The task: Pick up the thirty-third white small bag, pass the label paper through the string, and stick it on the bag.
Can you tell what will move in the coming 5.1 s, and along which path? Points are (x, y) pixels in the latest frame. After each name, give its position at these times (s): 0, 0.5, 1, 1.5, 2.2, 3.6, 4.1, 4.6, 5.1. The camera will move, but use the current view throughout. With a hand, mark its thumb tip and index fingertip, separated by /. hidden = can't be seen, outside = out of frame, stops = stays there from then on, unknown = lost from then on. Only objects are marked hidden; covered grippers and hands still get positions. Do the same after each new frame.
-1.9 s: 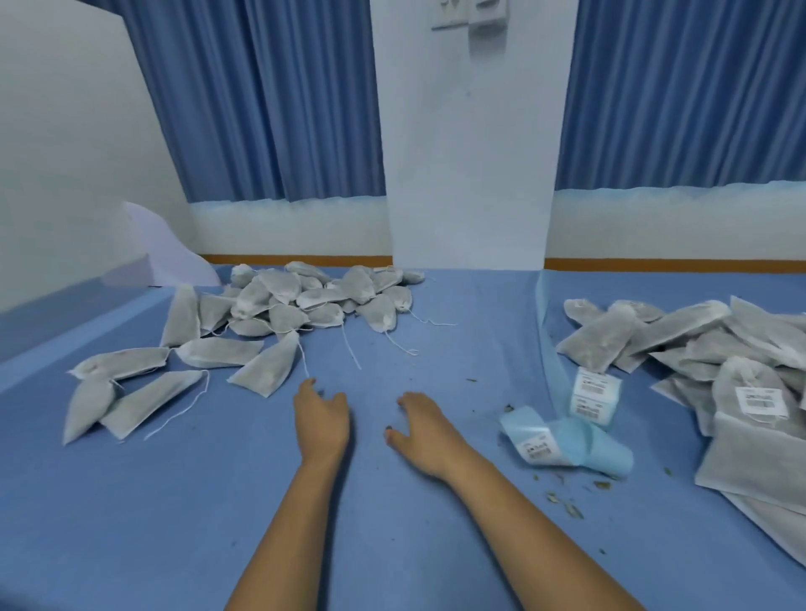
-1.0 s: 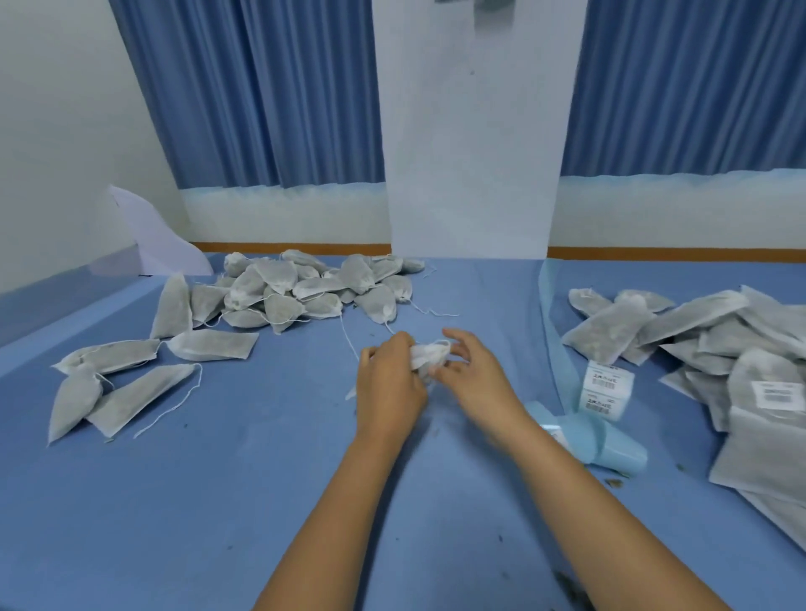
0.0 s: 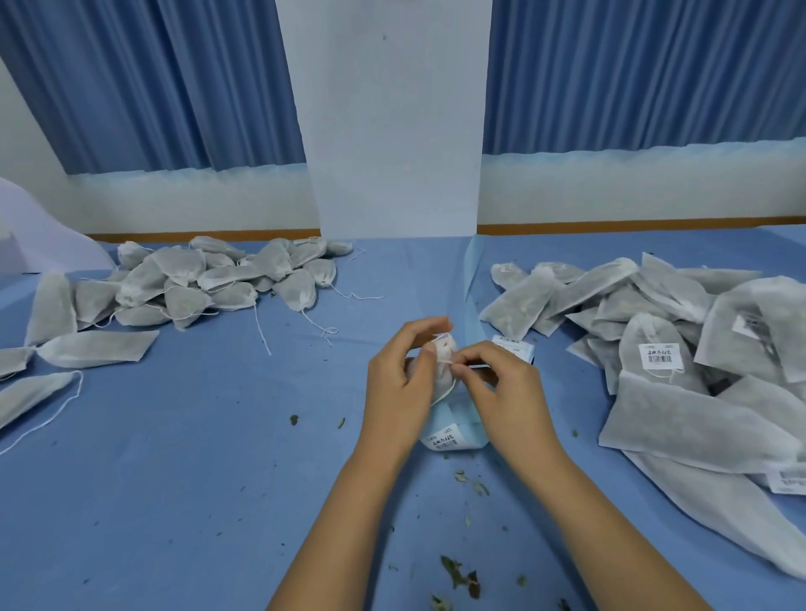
white drawstring bag: (436, 365) (398, 417) (408, 428) (422, 435) (423, 443) (426, 450) (428, 467) (403, 486) (411, 412)
left hand: (430, 344)/(454, 325) (433, 359)/(436, 369) (424, 341)/(433, 340) (468, 385)/(466, 391) (450, 354)/(451, 360) (458, 360)/(463, 373) (454, 357)/(456, 382) (460, 406)/(459, 412) (394, 341)/(403, 365)
right hand: (455, 365)/(451, 370) (505, 340)/(498, 342) (452, 375)/(453, 383) (485, 349)/(478, 353) (479, 350)/(475, 353) (464, 358)/(461, 365) (461, 360)/(464, 362) (527, 336)/(519, 343) (422, 399)/(419, 402)

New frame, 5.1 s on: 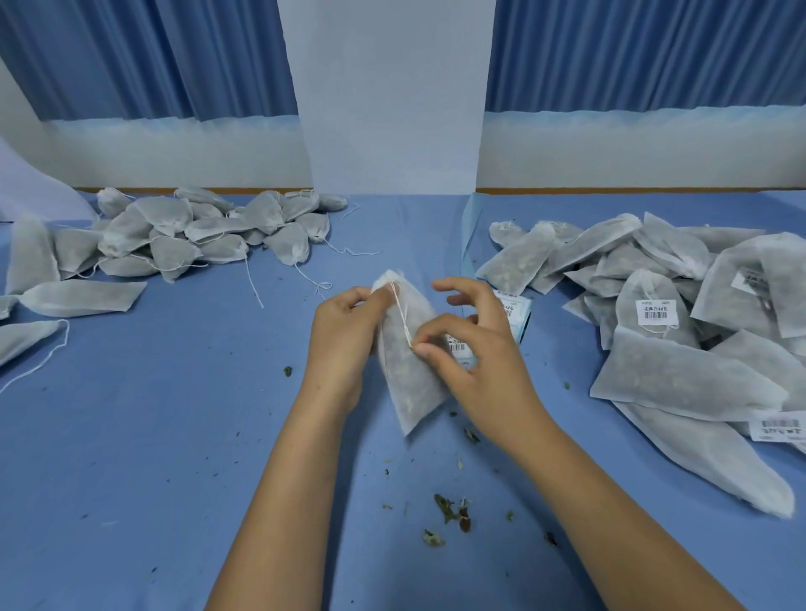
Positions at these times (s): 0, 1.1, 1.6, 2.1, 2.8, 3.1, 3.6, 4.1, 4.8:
white drawstring bag: (408, 355) (434, 311) (434, 314) (420, 377) (438, 373) (446, 375) (438, 365) (494, 318) (542, 291)
white barcode label: hidden (449, 347) (448, 336) (448, 331) (448, 312) (444, 329) (443, 336) (507, 285) (674, 228)
left hand: (391, 289)/(400, 312) (434, 331)/(448, 329) (434, 331)/(439, 339) (432, 319)/(446, 324) (452, 349)/(459, 306) (461, 356)/(463, 301) (446, 341)/(455, 301) (492, 269)/(513, 246) (595, 278)/(618, 294)
right hand: (418, 346)/(416, 350) (456, 342)/(455, 344) (457, 340)/(452, 338) (457, 313)/(456, 301) (471, 310)/(472, 307) (466, 327)/(464, 330) (462, 324)/(467, 309) (503, 325)/(502, 319) (592, 307)/(588, 296)

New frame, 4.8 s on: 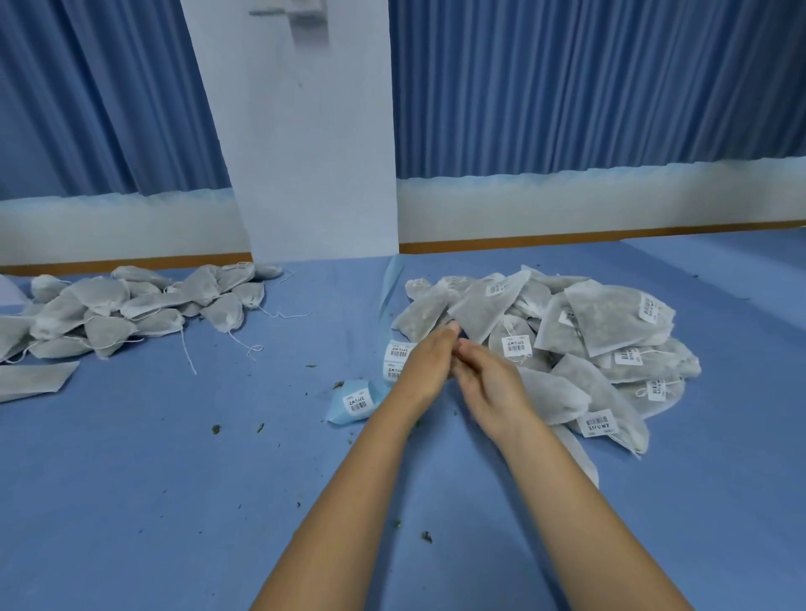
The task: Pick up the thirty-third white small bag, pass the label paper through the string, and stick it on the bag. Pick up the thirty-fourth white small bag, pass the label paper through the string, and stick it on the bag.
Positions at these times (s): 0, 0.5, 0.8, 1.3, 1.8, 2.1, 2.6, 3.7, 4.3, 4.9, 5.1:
white drawstring bag: hidden hidden hidden hidden (219, 299) (211, 306) (231, 355) (238, 365) (238, 365) (230, 353) (223, 353)
heap of white drawstring bags: (139, 305) (139, 305) (139, 305) (132, 297) (149, 323) (154, 334) (156, 372) (142, 397) (145, 387) (105, 386) (96, 381)
left hand: (454, 326)/(471, 336) (290, 345)/(312, 337) (195, 327)/(215, 321) (148, 312)/(140, 309) (87, 274)/(69, 271) (109, 292)/(118, 297) (131, 323)/(142, 334) outside (35, 378)/(10, 371) (217, 385)/(212, 375) (195, 379)/(195, 361)
right hand: (455, 347)/(448, 340) (285, 352)/(274, 342) (194, 333)/(181, 328) (199, 303)/(206, 302) (223, 257)/(234, 258) (176, 289)/(185, 277) (185, 332)/(180, 313) (144, 338)/(148, 323) (195, 329)/(206, 326) (253, 383)/(255, 377) (254, 365)/(258, 374)

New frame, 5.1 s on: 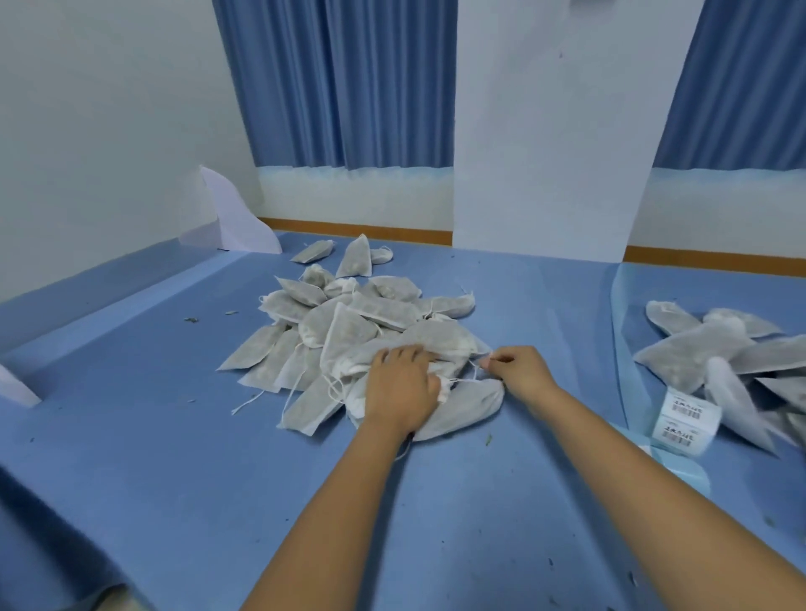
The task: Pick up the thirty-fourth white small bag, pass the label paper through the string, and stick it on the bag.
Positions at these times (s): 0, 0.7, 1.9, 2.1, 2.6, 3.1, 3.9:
white drawstring bag: (441, 340) hidden (604, 491) (603, 491) (607, 496) (606, 490) (600, 513)
left hand: (431, 367)/(429, 346) (592, 364)/(587, 372) (667, 411)/(670, 417) (643, 399)/(658, 408) (655, 410)/(664, 427) (649, 409)/(671, 425) (648, 412)/(661, 414)
right hand: (482, 366)/(486, 378) (632, 374)/(630, 379) (664, 417)/(661, 418) (651, 424)/(646, 427) (671, 416)/(674, 429) (674, 413)/(674, 413) (685, 410)/(684, 423)

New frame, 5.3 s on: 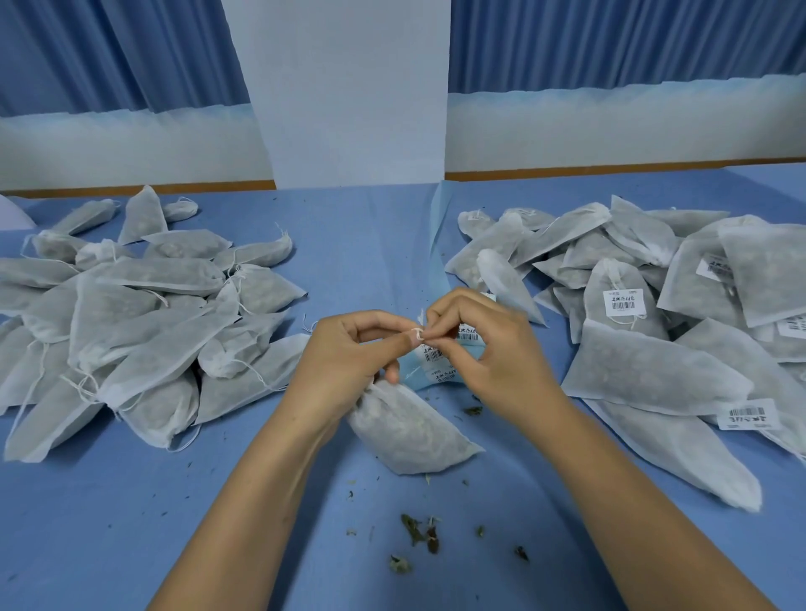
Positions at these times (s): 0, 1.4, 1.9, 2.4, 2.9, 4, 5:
white drawstring bag: (409, 430) (383, 388) (384, 326) (317, 300) (399, 292) (328, 306) (400, 364)
blue strip of barcode labels: (438, 362) (438, 362) (438, 362) (438, 362) (455, 334) (435, 357) (466, 363)
white barcode label: hidden hidden hidden (433, 350) (436, 324) (308, 266) (440, 308)
left hand: (424, 332)/(426, 336) (360, 319)/(344, 325) (328, 273)/(326, 259) (329, 297)/(337, 282) (422, 332)/(430, 315) (304, 266)/(322, 275) (411, 333)/(417, 329)
right hand: (428, 336)/(430, 339) (386, 362)/(393, 364) (407, 342)/(412, 344) (437, 330)/(451, 330) (428, 332)/(427, 334) (427, 337)/(440, 329) (456, 304)/(455, 295)

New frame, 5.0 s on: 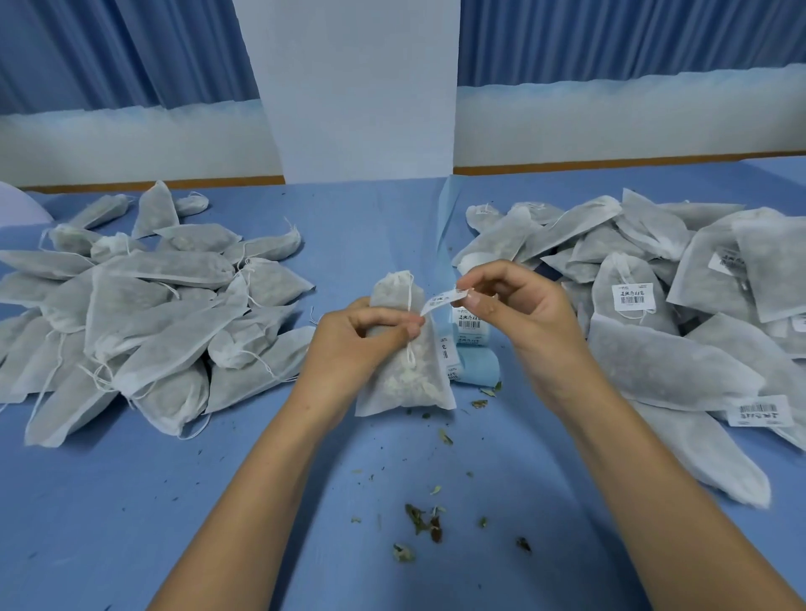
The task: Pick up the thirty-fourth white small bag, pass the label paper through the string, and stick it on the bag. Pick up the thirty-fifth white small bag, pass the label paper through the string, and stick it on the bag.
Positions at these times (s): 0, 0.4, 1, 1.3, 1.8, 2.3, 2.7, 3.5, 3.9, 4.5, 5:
white drawstring bag: (405, 357) (420, 362) (409, 341) (446, 334) (589, 326) (695, 223) hidden hidden hidden hidden hidden
white drawstring bag: (261, 369) (261, 369) (261, 369) (261, 369) (261, 369) (261, 369) (261, 369) (381, 317) (379, 325) (369, 394) (362, 399)
white barcode label: (445, 300) (420, 319) (410, 322) (446, 322) (582, 300) hidden hidden hidden hidden hidden hidden
left hand: (416, 325)/(422, 321) (430, 350)/(436, 311) (407, 321)/(413, 281) (447, 298)/(443, 234) (596, 286)/(556, 285) (709, 222)/(681, 228) (566, 256)/(589, 253) (399, 314)/(402, 310) (399, 325)/(411, 322) (396, 300)/(399, 295) (431, 343)/(429, 341)
right hand: (461, 296)/(460, 287) (436, 318)/(435, 310) (468, 326)/(444, 302) (451, 310)/(456, 301) (615, 294)/(605, 311) (692, 257)/(673, 251) (547, 279)/(528, 271) (402, 325)/(401, 297) (421, 305)/(417, 312) (414, 314)/(413, 319) (434, 295)/(433, 298)

